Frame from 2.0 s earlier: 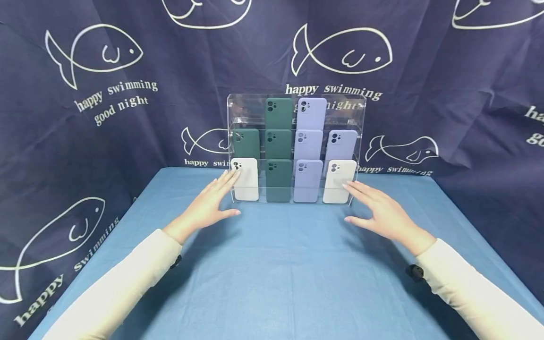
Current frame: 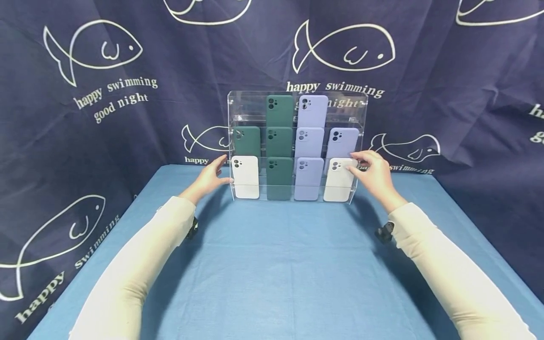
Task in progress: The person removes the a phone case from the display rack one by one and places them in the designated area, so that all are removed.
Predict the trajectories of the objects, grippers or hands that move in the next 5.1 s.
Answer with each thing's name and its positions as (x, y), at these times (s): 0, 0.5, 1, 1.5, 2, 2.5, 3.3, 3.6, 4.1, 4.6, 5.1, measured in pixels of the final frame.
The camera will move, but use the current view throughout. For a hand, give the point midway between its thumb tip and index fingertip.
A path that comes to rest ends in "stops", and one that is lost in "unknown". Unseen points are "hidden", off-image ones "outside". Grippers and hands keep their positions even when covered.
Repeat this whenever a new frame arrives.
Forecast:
white phone case: (339, 179) (340, 181) (340, 181) (340, 180) (342, 175) (347, 169) (338, 171) (330, 175) (318, 179) (295, 193) (276, 202)
left hand: (234, 167) (235, 167) (237, 171) (238, 172) (240, 175) (240, 179) unknown
right hand: (356, 160) (359, 163) (361, 166) (361, 165) (365, 160) (369, 154) (362, 153) (355, 156) (343, 159) (319, 171) (300, 182)

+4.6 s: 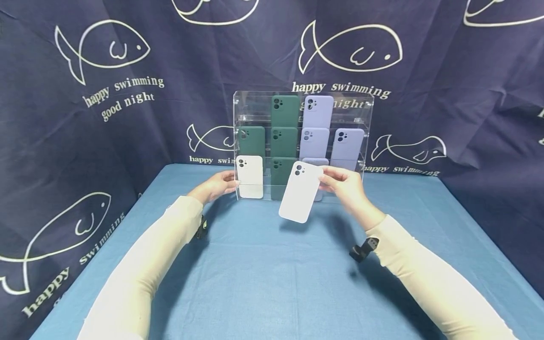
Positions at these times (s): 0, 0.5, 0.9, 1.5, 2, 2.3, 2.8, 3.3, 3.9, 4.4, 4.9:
white phone case: (300, 193) (281, 202) (269, 210) (253, 218) (241, 219) (237, 219) (234, 220) stops
right hand: (324, 172) (305, 182) (291, 190) (273, 198) (261, 199) (256, 199) (254, 203) (255, 204) (254, 204) (253, 205) (256, 198)

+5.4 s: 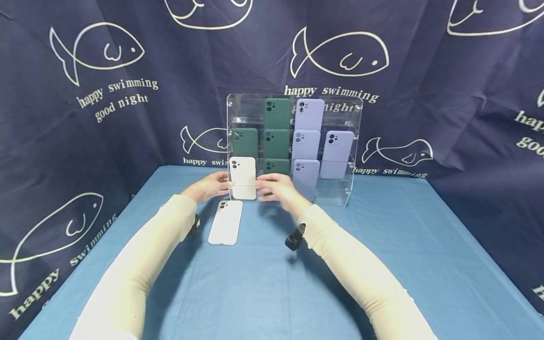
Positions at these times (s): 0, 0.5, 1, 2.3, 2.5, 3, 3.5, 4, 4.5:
right hand: (262, 182) (279, 169) (293, 164) (322, 170) (322, 172) (323, 173) (323, 172) (324, 171) (327, 166)

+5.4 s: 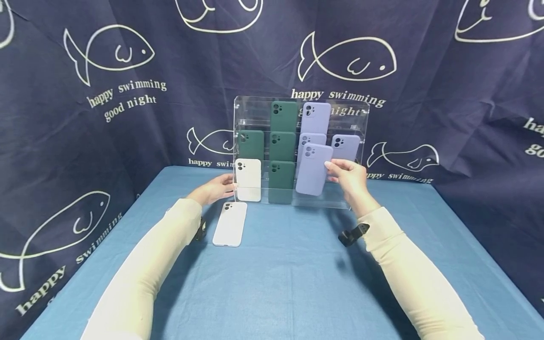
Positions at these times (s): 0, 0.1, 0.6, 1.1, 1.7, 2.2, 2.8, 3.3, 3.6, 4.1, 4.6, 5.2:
lavender phone case: (314, 170) (312, 171) (298, 182) (285, 191) (271, 202) (263, 213) (259, 220) (257, 222) stops
right hand: (332, 162) (331, 163) (316, 172) (303, 182) (288, 194) (280, 204) (275, 211) (273, 214) (274, 215) (274, 216) (275, 216) (280, 202)

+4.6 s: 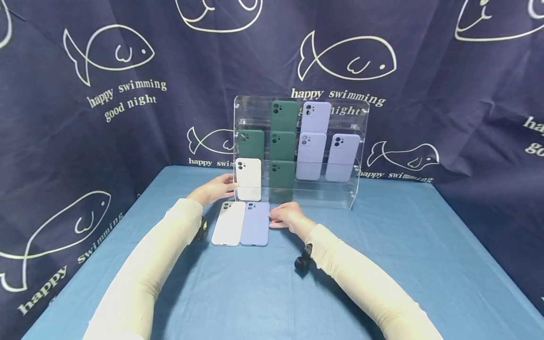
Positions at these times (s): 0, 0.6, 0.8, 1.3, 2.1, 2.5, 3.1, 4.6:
right hand: (275, 216) (281, 202) (283, 191) (293, 175) (300, 169) (296, 176) (298, 175) (305, 172)

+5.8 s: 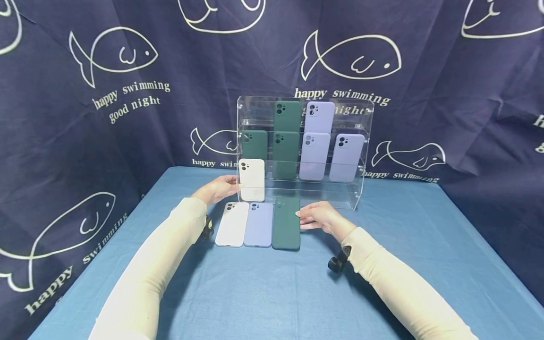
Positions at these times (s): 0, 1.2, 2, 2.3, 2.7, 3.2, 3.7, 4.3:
right hand: (303, 214) (302, 220) (302, 219) (301, 211) (296, 197) (289, 182) (278, 170) (271, 171)

